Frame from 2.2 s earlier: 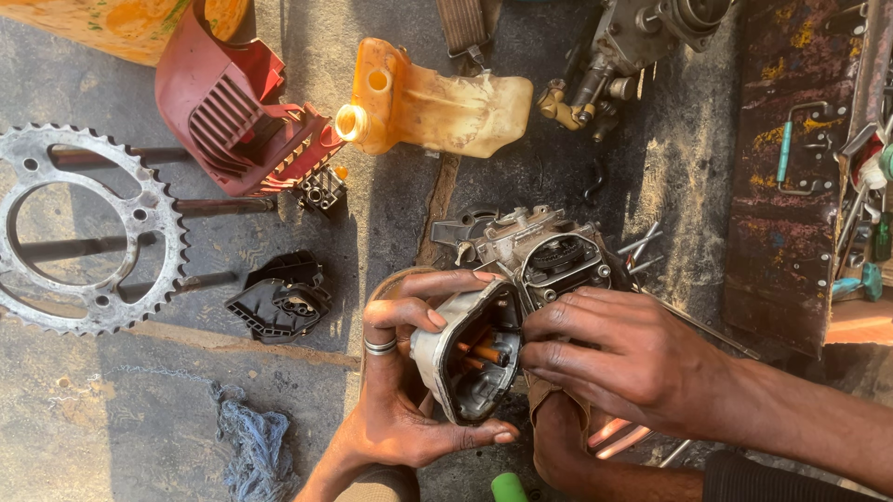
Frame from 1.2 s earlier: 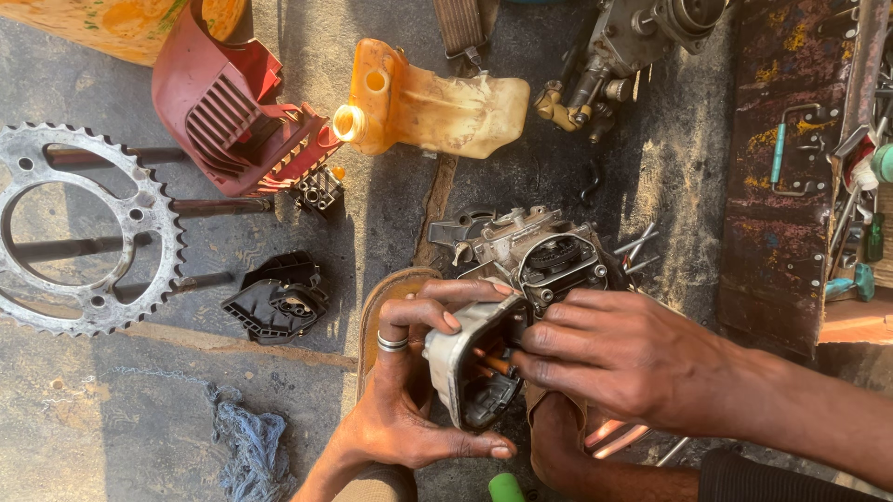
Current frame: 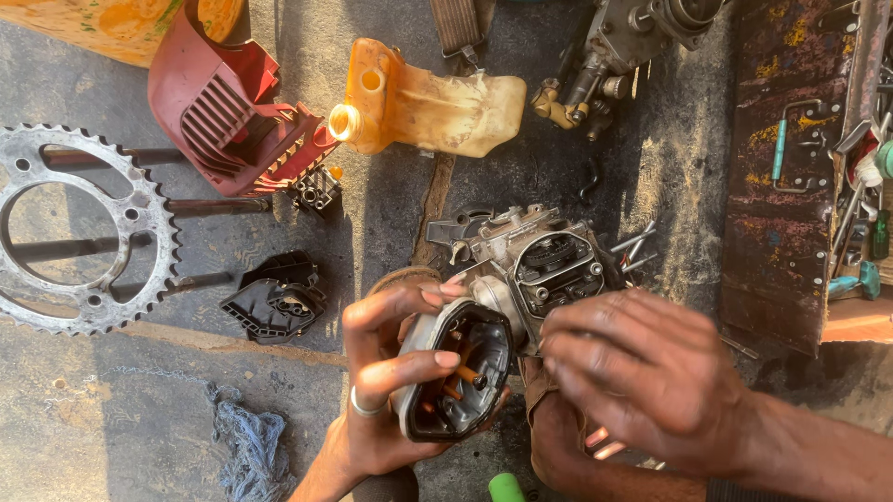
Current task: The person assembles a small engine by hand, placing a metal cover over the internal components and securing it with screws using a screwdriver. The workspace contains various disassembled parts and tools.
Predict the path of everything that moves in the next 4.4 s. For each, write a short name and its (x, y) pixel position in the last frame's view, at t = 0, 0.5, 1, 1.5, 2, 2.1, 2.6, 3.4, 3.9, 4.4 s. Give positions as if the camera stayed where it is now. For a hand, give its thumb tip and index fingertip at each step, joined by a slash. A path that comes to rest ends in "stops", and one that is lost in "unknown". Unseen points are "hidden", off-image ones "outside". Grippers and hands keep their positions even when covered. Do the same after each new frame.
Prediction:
left hand: (501, 407)/(447, 359) (495, 410)/(476, 387) (489, 399)/(472, 394) (485, 390)/(466, 391) (476, 383)/(457, 387) (478, 380)/(456, 386) (474, 380)/(450, 387) (488, 380)/(458, 380) (499, 383)/(468, 379) (500, 392)/(464, 377)
right hand: (553, 368)/(550, 347) (525, 418)/(513, 391) (521, 412)/(516, 380) (523, 406)/(508, 381) (511, 402)/(501, 378) (508, 403)/(500, 377) (514, 406)/(500, 382) (517, 406)/(503, 377) (511, 405)/(496, 369) (519, 393)/(509, 355)

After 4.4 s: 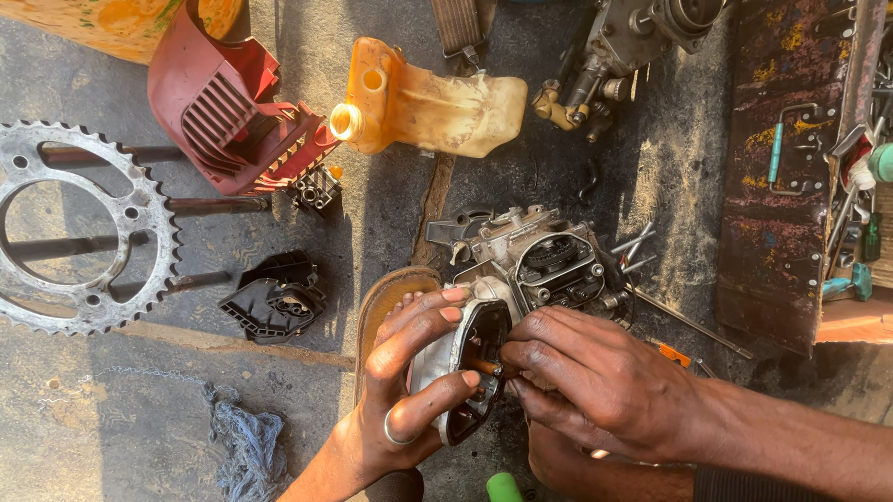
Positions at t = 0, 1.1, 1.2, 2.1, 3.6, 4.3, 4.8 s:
metal engine valve cover: (462, 368) (387, 298) (375, 283) (398, 272) (409, 287) (409, 287) (417, 287)
left hand: (500, 393)/(465, 378) (445, 329)/(359, 268) (435, 314)/(345, 259) (426, 315)/(376, 234) (367, 266)/(427, 252) (373, 264)/(427, 252) (381, 263)/(431, 253)
right hand: (518, 393)/(510, 356) (676, 189)/(689, 191) (692, 188)/(695, 171) (657, 230)/(656, 216) (621, 273)/(606, 239) (560, 351)/(548, 300) (546, 365)/(542, 301)

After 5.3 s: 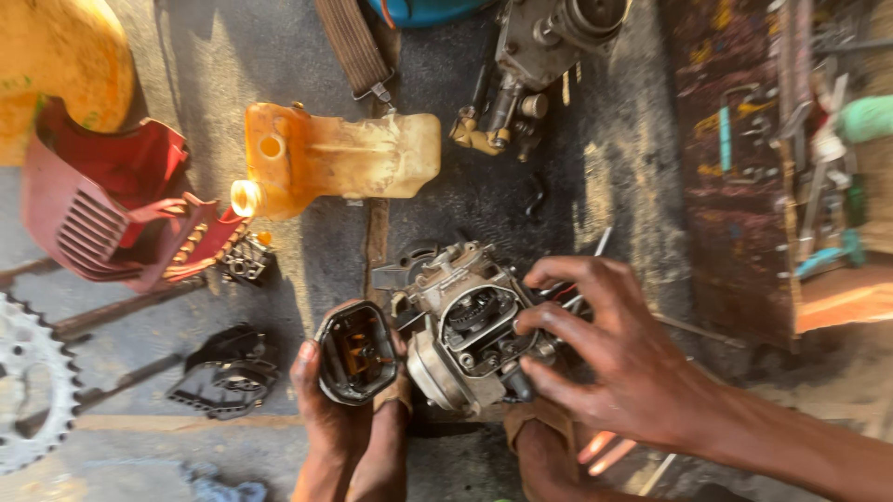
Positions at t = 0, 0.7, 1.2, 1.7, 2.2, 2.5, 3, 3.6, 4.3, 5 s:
metal engine valve cover: (357, 353) (357, 350) (357, 350) (356, 349) (354, 351) (356, 352) (353, 353) (352, 354) (350, 353) (335, 363)
left hand: (305, 345)/(362, 308) (316, 348)/(357, 307) (315, 351)/(361, 309) (314, 349)/(360, 306) (313, 351)/(356, 306) (315, 351)/(357, 307) (312, 352)/(355, 308) (311, 352)/(354, 308) (311, 350)/(353, 308) (283, 366)/(341, 308)
right hand: (532, 381)/(534, 332) (494, 429)/(482, 373) (491, 435)/(479, 367) (494, 410)/(482, 354) (506, 423)/(497, 363) (500, 428)/(488, 368) (495, 414)/(488, 380) (490, 410)/(486, 371) (503, 445)/(485, 410) (526, 404)/(514, 396)

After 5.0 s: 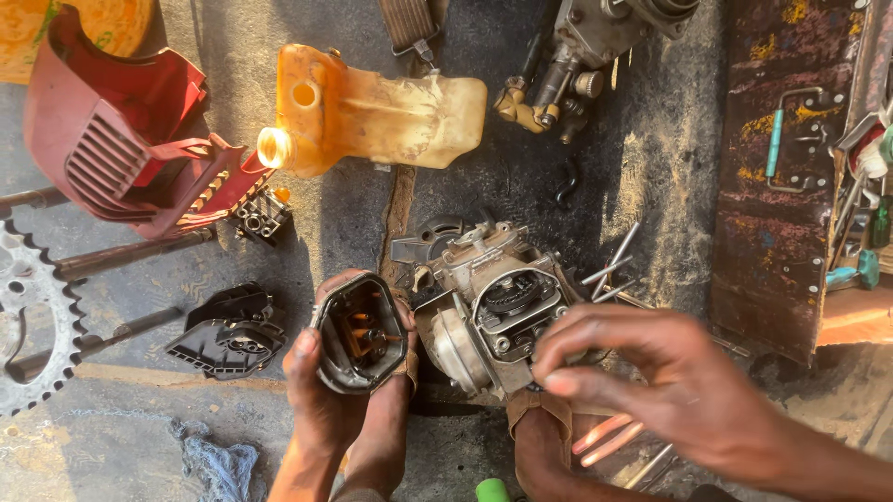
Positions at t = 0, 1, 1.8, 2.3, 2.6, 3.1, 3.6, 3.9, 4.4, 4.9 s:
metal engine valve cover: (360, 333) (369, 351) (377, 334) (373, 334) (374, 339) (349, 346) hidden hidden hidden outside
green-handled screwdriver: (695, 396) (695, 396) (695, 396) (695, 396) (695, 396) (695, 396) hidden hidden hidden (732, 440)
left hand: (310, 332)/(368, 278) (330, 361)/(381, 286) (340, 340)/(385, 277) (340, 339)/(379, 275) (334, 346)/(378, 284) (331, 353)/(357, 319) (328, 354)/(326, 358) (425, 318)/(415, 309) (463, 474)/(476, 429) outside/(377, 498)
right hand: (563, 398)/(548, 387) (637, 350)/(618, 342) (664, 298)/(634, 287) (661, 284)/(634, 287) (689, 271)/(678, 269) (745, 308)/(744, 296) (685, 336)/(690, 333) (699, 369)/(703, 363) (666, 374)/(693, 363) (745, 457)/(788, 435)

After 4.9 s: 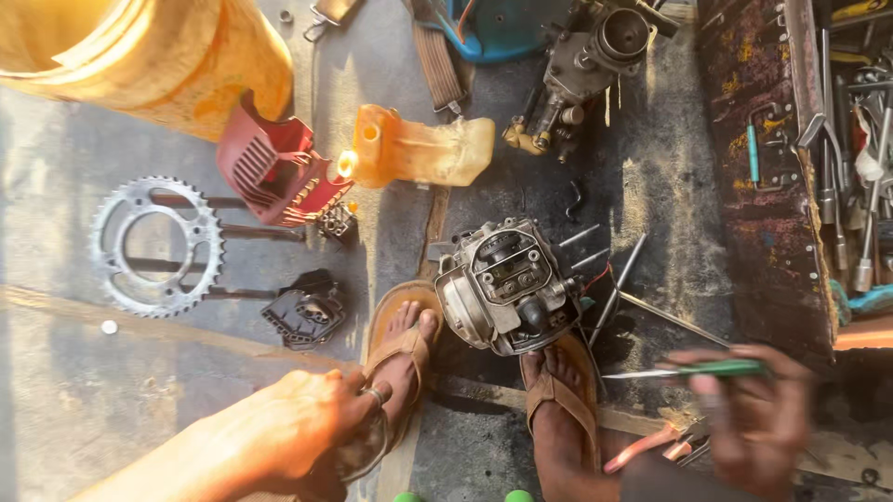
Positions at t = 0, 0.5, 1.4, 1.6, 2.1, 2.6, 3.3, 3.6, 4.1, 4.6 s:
metal engine valve cover: (357, 441) (310, 435) (304, 430) (301, 428) (302, 423) stops
green-handled screwdriver: (698, 370) (510, 270) (497, 272) (490, 274) (494, 280) (495, 263) (497, 264) stops
left hand: (331, 470)/(369, 408) (268, 464)/(301, 395) (265, 454)/(289, 383) (267, 453)/(291, 383) (276, 453)/(295, 379) (282, 451)/(296, 375) (283, 456)/(292, 377) (283, 457)/(289, 377) stops
right hand: (709, 381)/(742, 352) (518, 283)/(542, 256) (497, 285)/(520, 258) (492, 288)/(509, 260) (499, 285)/(508, 273) (507, 259)/(516, 245) (496, 270)/(519, 250) (497, 269)/(517, 253) stops

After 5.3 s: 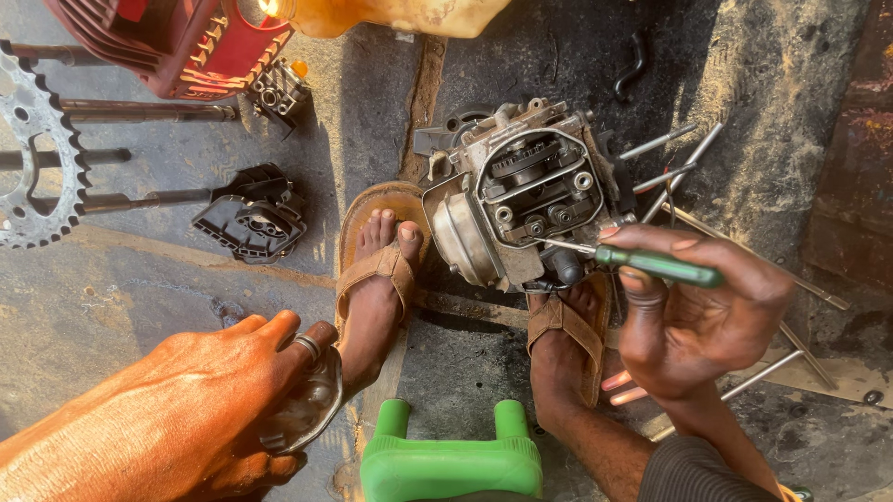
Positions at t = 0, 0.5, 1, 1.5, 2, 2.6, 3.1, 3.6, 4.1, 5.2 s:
green-handled screwdriver: (624, 258) (626, 243) (631, 256) (664, 273) (636, 267) (641, 270) (627, 277) (659, 276) (581, 327) (617, 366)
left hand: (279, 456)/(286, 329) (279, 450)/(291, 326) (283, 453)/(291, 324) (281, 455)/(288, 323) (275, 459)/(287, 322) (273, 457)/(295, 332) (273, 456)/(288, 334) (277, 452)/(296, 337) (333, 396)/(361, 306) (309, 306)/(368, 258)
right hand: (638, 246)/(690, 242) (644, 235)/(681, 227) (652, 255)/(711, 233) (689, 264)/(736, 258) (648, 271)/(714, 262) (652, 275)/(724, 272) (647, 281)/(706, 272) (682, 280)/(731, 265) (578, 342)/(584, 318) (611, 367)/(623, 355)

